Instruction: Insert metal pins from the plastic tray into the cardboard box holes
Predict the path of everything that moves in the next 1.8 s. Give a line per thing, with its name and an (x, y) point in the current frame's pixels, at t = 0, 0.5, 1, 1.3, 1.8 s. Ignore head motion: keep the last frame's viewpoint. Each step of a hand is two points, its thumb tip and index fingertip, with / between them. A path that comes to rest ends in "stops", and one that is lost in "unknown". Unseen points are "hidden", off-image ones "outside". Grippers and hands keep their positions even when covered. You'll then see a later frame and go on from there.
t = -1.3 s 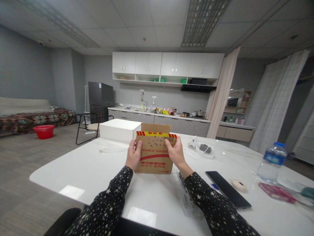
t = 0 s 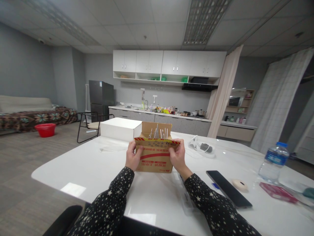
right hand: (171, 149)/(173, 143) (170, 149)/(174, 150) (170, 149)/(174, 151) (170, 149)/(174, 150) (170, 145)/(173, 139)

